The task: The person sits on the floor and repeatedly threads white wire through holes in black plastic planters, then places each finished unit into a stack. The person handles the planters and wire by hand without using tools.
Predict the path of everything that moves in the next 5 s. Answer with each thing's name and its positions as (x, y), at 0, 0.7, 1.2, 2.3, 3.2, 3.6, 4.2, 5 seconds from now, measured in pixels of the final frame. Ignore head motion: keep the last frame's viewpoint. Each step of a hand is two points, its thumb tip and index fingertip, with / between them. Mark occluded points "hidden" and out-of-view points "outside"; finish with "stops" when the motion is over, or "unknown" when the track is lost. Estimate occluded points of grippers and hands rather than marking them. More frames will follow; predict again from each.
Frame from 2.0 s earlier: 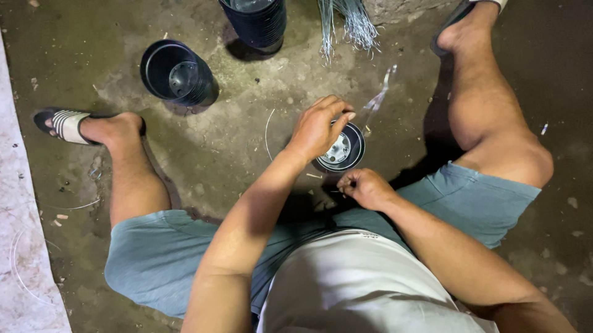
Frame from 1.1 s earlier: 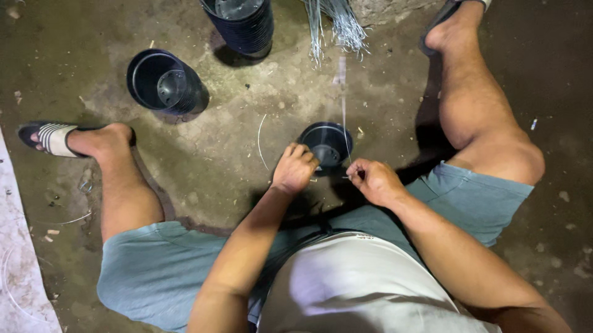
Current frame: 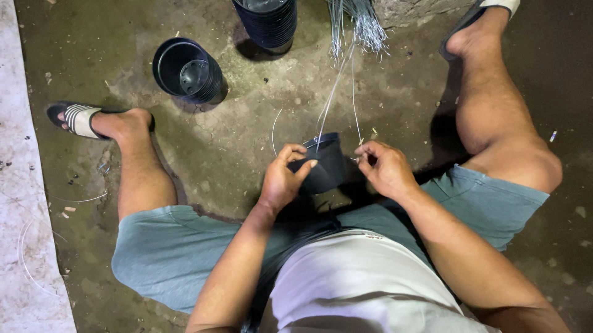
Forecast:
black plastic planter: (320, 164) (321, 169) (306, 169) (314, 176) (314, 174) (306, 174) (324, 176) (334, 176)
white wire hanger: (341, 93) (330, 89) (322, 85) (313, 97) (310, 91) (306, 84) (303, 91) (332, 117)
left hand: (314, 164)/(304, 149) (307, 171)/(307, 166) (308, 180)/(305, 172) (303, 169)/(306, 160) (305, 173)/(308, 164) (308, 177)/(310, 167) (316, 178)/(318, 169) (323, 185)/(325, 178)
right hand: (360, 160)/(359, 153) (366, 155)/(362, 141) (369, 152)/(367, 139) (336, 160)/(335, 150) (330, 159)/(329, 149) (330, 161)/(329, 155) (340, 166)/(334, 157) (339, 190)/(341, 184)

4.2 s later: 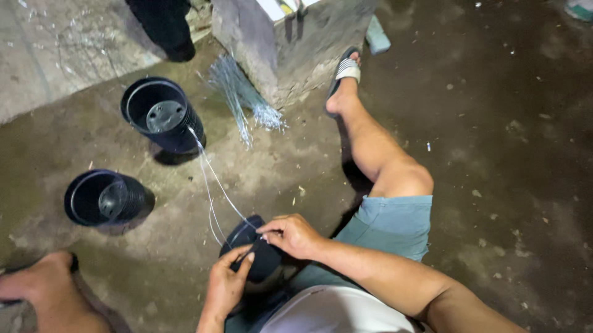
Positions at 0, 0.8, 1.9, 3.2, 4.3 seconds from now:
black plastic planter: (252, 252) (264, 246) (279, 264) (282, 266) (262, 220)
white wire hanger: (212, 185) (246, 198) (248, 193) (259, 189) (230, 179)
left hand: (252, 257)/(251, 247) (264, 260)/(264, 252) (274, 250)/(270, 246) (276, 247)/(276, 247) (222, 196)/(201, 188)
right hand: (267, 237)/(260, 231) (275, 259)/(275, 253) (280, 260)/(275, 249) (277, 256)/(284, 249) (270, 244)/(274, 238)

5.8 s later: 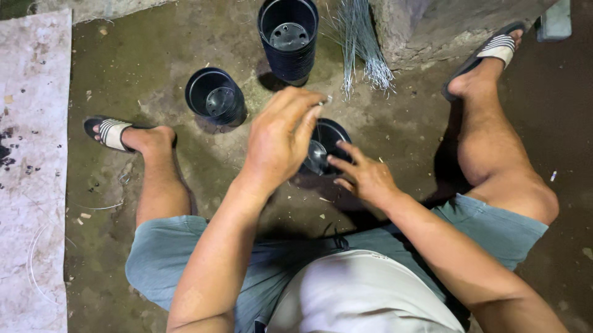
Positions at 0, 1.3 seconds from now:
black plastic planter: (322, 148) (306, 69)
white wire hanger: (322, 116) (296, 76)
left hand: (317, 110)/(317, 98) (261, 126)/(220, 90)
right hand: (341, 183)/(334, 161) (310, 113)/(298, 99)

